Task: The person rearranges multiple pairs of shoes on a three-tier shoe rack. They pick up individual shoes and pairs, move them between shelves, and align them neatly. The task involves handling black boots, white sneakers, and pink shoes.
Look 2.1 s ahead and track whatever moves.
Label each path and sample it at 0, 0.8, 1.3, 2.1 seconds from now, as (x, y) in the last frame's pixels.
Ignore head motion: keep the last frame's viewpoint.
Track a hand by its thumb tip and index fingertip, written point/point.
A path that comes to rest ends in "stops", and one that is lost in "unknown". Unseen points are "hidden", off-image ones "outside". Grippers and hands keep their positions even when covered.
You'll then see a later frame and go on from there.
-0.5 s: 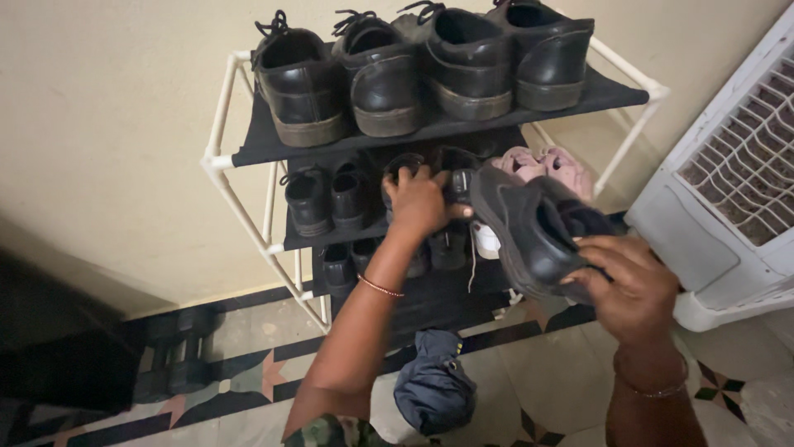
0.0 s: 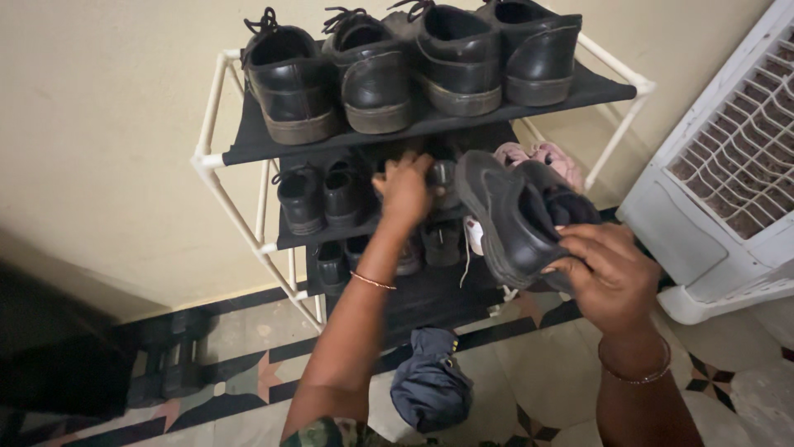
pair of black shoes: (527, 221) (474, 174) (452, 167) (450, 170)
pair of small black buckle shoes: (419, 176) (404, 178) (394, 179) (391, 179)
left hand: (437, 194)/(429, 163) (429, 207)/(407, 172) stops
right hand: (549, 258)/(565, 242) (481, 190)/(491, 179) (456, 186)/(465, 173) (463, 183)/(473, 162)

